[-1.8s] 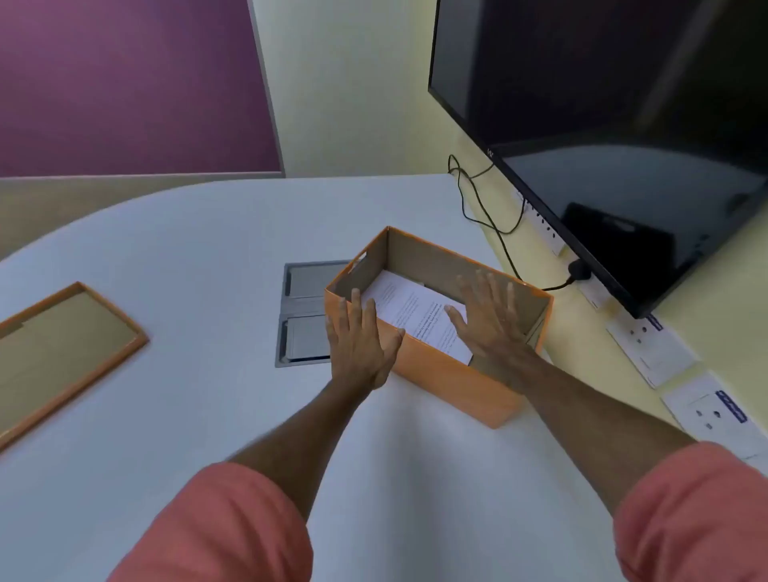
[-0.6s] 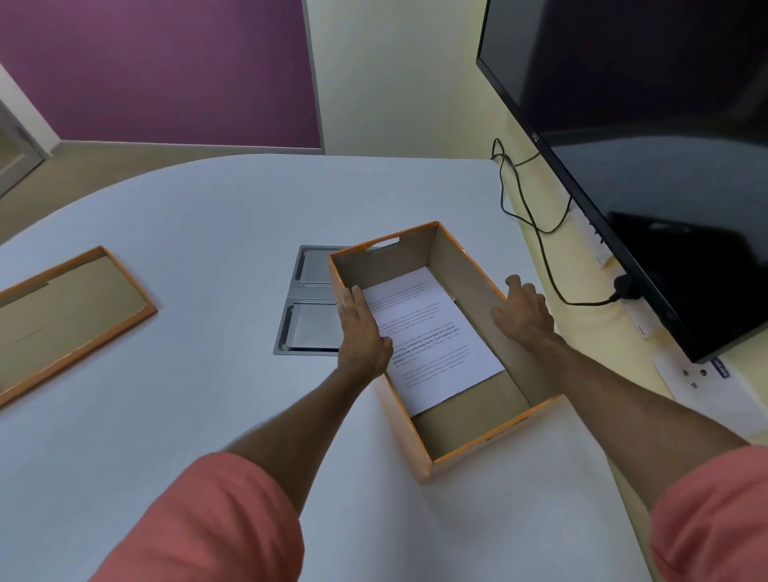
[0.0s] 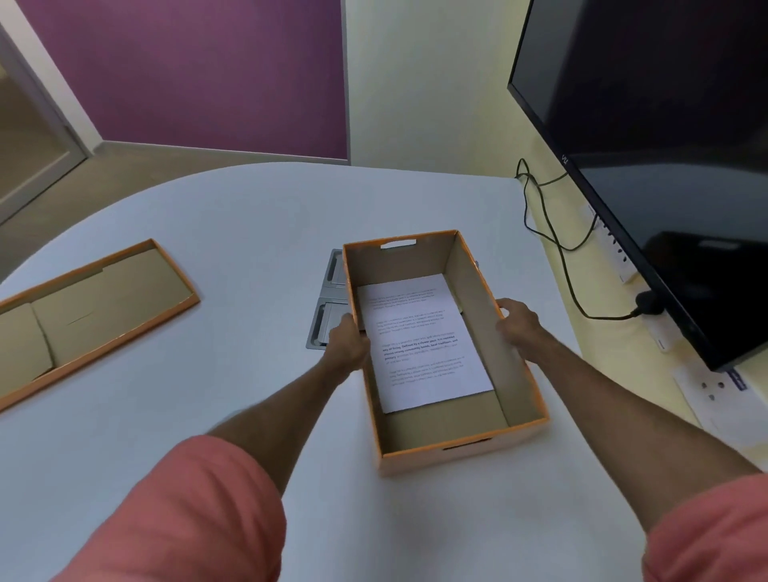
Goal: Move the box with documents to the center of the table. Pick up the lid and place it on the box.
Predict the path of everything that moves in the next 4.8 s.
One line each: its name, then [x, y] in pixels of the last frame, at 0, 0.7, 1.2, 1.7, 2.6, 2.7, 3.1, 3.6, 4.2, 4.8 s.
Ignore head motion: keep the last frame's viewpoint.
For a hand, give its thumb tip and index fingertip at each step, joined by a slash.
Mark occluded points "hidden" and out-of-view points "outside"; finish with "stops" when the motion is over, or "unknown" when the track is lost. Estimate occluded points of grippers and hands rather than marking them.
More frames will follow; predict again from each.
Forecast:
orange cardboard box with documents: [434, 346] [347, 395] [349, 420] [354, 378] stops
orange box lid: [78, 319] [78, 319] [78, 319] [78, 319] [78, 319] [78, 319] [78, 319] [103, 323] [132, 337] [141, 334]
left hand: [363, 339]/[360, 329] [241, 375]/[245, 368] [243, 409]/[241, 392] [229, 399]/[213, 368] outside outside [9, 339]/[10, 313] [52, 352]/[53, 332] [67, 330]/[64, 304] [46, 311]/[32, 318]
right hand: [506, 325]/[494, 306] [404, 409]/[405, 379] [398, 438]/[404, 402] [325, 398]/[357, 363] [16, 335]/[63, 294] [3, 331]/[52, 293] [24, 347]/[65, 315] [85, 354]/[100, 334] [147, 329]/[171, 303] [180, 334]/[187, 332]

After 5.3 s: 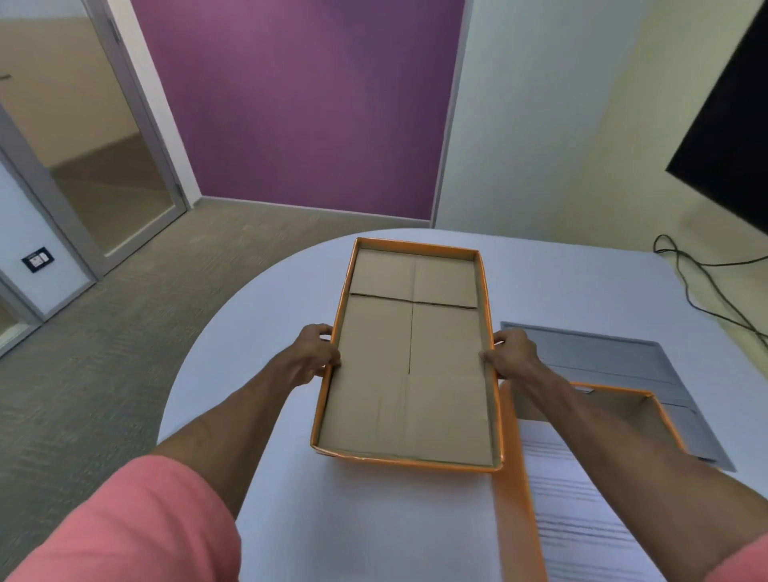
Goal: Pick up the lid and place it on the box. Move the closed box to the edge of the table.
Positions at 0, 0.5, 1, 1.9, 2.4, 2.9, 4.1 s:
orange box lid: [410, 350] [572, 388] [664, 398] [690, 342] [641, 387] [625, 487] [655, 569]
left hand: [340, 364]/[346, 337] [499, 386]/[503, 366] [692, 363]/[654, 333] [585, 327]/[534, 345] [545, 363]/[547, 379] [545, 448]/[528, 438] [596, 575]/[535, 524]
right hand: [493, 356]/[491, 354] [678, 411]/[665, 406] [762, 346]/[742, 367] outside outside/[764, 352] [728, 459]/[702, 445] outside/[763, 561]

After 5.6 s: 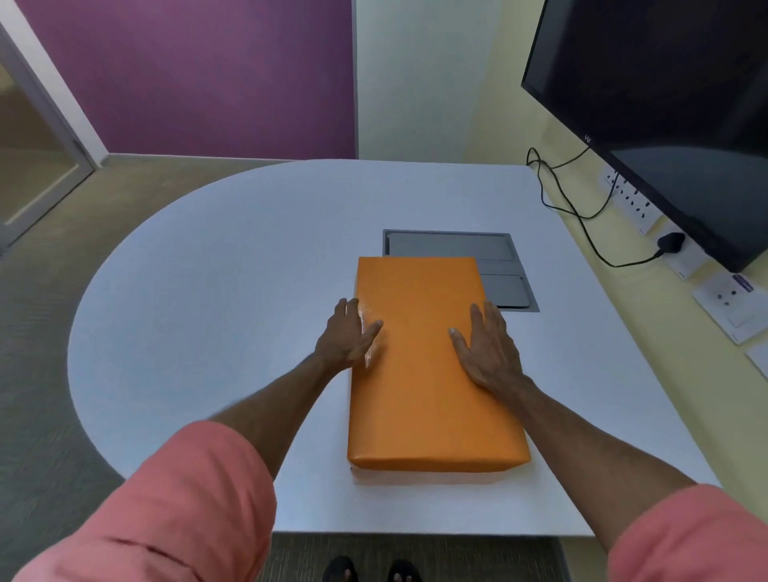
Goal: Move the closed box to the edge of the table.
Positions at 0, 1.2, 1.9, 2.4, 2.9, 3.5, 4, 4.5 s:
orange cardboard box with documents: [428, 473] [428, 473] [437, 384] [497, 375] [617, 397] [664, 415] [670, 413] [674, 414]
orange box lid: [430, 360] [431, 363] [440, 366] [500, 358] [615, 377] [665, 399] [668, 397] [673, 398]
left hand: [382, 320]/[358, 298] [399, 299]/[367, 283] [377, 330]/[363, 330] [441, 326]/[422, 316] [553, 349]/[524, 339] [607, 373]/[569, 359] [614, 371]/[575, 360] [617, 365]/[572, 354]
right hand: [452, 327]/[474, 303] [440, 297]/[463, 275] [484, 340]/[491, 345] [557, 336]/[560, 341] [671, 354]/[666, 357] [722, 377]/[714, 372] [726, 369]/[718, 367] [720, 363]/[732, 348]

